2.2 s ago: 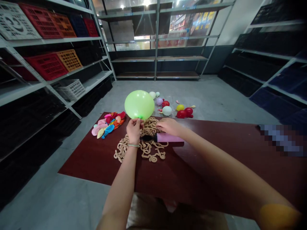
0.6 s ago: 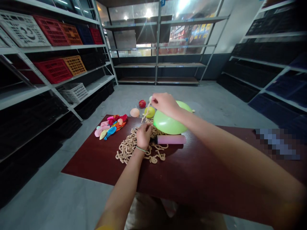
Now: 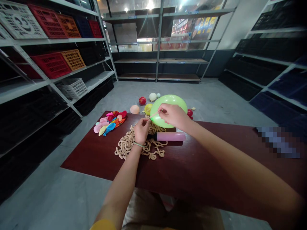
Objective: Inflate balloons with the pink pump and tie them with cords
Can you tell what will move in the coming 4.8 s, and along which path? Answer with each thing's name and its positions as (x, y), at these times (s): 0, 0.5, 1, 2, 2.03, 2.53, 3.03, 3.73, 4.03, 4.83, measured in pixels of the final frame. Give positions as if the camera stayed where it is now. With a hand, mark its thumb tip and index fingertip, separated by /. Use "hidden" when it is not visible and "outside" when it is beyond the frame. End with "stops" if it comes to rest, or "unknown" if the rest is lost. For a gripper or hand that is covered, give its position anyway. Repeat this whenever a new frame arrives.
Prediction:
light green balloon: (169, 110) (150, 95) (155, 97) (165, 113) (165, 113) (171, 115) (181, 114) (173, 113) (165, 111) (171, 111)
beige cord: (153, 117) (153, 118) (151, 118) (159, 118) (160, 118) (162, 120) (156, 120) (157, 124) (158, 124) (155, 123)
left hand: (150, 120)/(150, 121) (149, 118)/(149, 120) (145, 118)/(145, 119) (159, 124)/(161, 124) (159, 124)/(161, 125) (163, 125)/(163, 129) (161, 124)/(163, 132) (156, 121)/(159, 130) (159, 122)/(159, 128) (162, 126)/(159, 126)
right hand: (160, 112)/(160, 114) (158, 118)/(156, 119) (156, 115)/(154, 118) (165, 109)/(163, 110) (165, 109)/(164, 110) (159, 117)/(160, 113) (149, 114)/(150, 114) (160, 122)/(161, 124) stops

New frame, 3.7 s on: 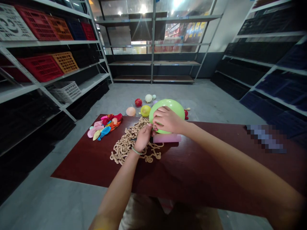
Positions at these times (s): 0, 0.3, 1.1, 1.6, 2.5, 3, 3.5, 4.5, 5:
light green balloon: (167, 114) (160, 113) (165, 113) (164, 112) (157, 110) (157, 110) (156, 110) (156, 110) (164, 106)
beige cord: (153, 127) (154, 126) (150, 126) (145, 125) (146, 126) (147, 127) (148, 124) (148, 125) (155, 123)
left hand: (151, 123)/(155, 133) (154, 124)/(154, 130) (157, 128)/(155, 128) (150, 125)/(148, 126) (150, 126)/(151, 126) (151, 126)/(151, 127) (148, 122)/(147, 125) (148, 123)/(148, 125) (158, 123)/(156, 125)
right hand: (155, 124)/(157, 126) (158, 125)/(158, 125) (156, 124)/(156, 126) (154, 127)/(153, 130) (153, 125)/(154, 126) (156, 125)/(156, 126) (159, 124)/(156, 122) (157, 124)/(157, 124) (159, 125)/(157, 112)

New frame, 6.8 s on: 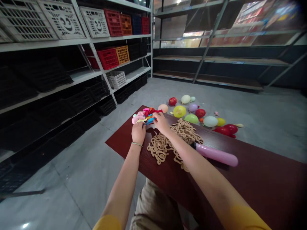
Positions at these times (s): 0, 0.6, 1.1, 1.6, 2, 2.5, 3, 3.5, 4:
blue balloon: (150, 120) (217, 131) (210, 134) (186, 123) (188, 124) (193, 125) (169, 112) (209, 106) (174, 96)
pink hand pump: (213, 154) (213, 154) (210, 152) (218, 148) (218, 149) (215, 148) (207, 150) (213, 150) (206, 151)
left hand: (145, 125)/(146, 124) (203, 138)/(203, 139) (201, 131)/(200, 130) (180, 122)/(179, 118) (182, 122)/(182, 119) (187, 124)/(187, 122) (167, 116)/(169, 120) (193, 117)/(194, 122) (171, 104)/(173, 108)
right hand: (154, 120)/(152, 119) (206, 120)/(202, 118) (210, 156)/(208, 144) (222, 157)/(222, 146) (220, 158)/(220, 145) (215, 158)/(217, 144) (213, 159)/(212, 146) (214, 159)/(216, 149) (210, 161)/(210, 151)

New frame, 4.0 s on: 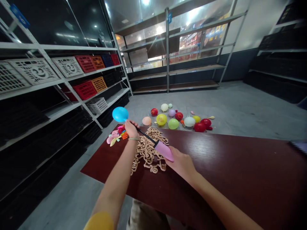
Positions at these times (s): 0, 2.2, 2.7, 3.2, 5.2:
blue balloon: (120, 115) (138, 115) (125, 108) (122, 103) (130, 104)
left hand: (130, 119)/(132, 122) (146, 126)/(148, 130) (136, 115)/(139, 120) (130, 111)/(132, 114) (139, 114)/(141, 117)

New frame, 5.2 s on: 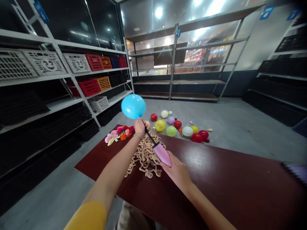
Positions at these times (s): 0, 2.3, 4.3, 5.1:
pink hand pump: (161, 152) (164, 151) (163, 151) (171, 148)
left hand: (141, 117)/(142, 120) (147, 123)/(149, 127) unknown
right hand: (163, 162)/(165, 151) (168, 161)/(169, 150) (166, 161)/(167, 149) (175, 155)/(176, 145)

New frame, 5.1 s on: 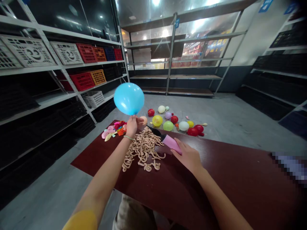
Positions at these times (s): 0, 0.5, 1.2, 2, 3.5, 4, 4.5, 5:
blue balloon: (129, 99) (148, 102) (164, 114) (172, 125) (159, 111) (148, 114) (148, 115) (158, 119)
pink hand pump: (169, 142) (161, 148) stops
beige cord: hidden hidden hidden hidden hidden (154, 138) (155, 136) (159, 131)
left hand: (136, 114)/(137, 118) (144, 125)/(146, 130) (152, 134)/(153, 141) (156, 139)/(156, 143) (148, 130)/(148, 132) (143, 129)/(144, 130) (144, 128)/(144, 130) (146, 130)/(146, 131)
right hand: (173, 149)/(174, 139) (167, 154)/(162, 146) (170, 150)/(165, 142) (158, 140)/(153, 131) (157, 130)/(143, 126) (154, 140)/(154, 140) (156, 134)/(156, 134) (160, 129)/(158, 127)

